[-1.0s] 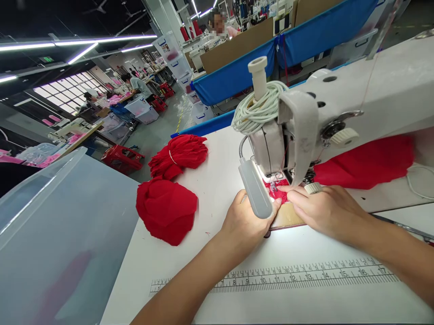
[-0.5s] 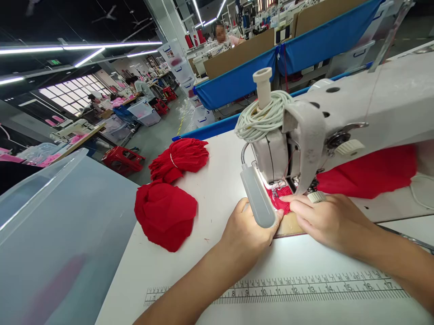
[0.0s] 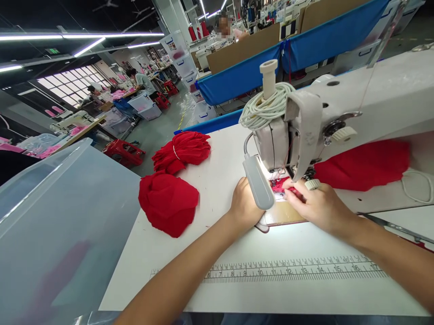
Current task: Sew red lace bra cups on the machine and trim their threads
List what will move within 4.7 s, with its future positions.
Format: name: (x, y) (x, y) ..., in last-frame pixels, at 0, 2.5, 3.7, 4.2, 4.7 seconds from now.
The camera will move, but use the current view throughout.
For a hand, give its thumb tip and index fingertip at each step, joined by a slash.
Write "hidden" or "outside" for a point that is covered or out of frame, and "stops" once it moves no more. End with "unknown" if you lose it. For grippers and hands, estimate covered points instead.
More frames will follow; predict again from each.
left hand: (269, 192)/(268, 194) (264, 205)/(271, 207) (264, 205)/(269, 215) (267, 203)/(275, 195) (269, 200)/(277, 197)

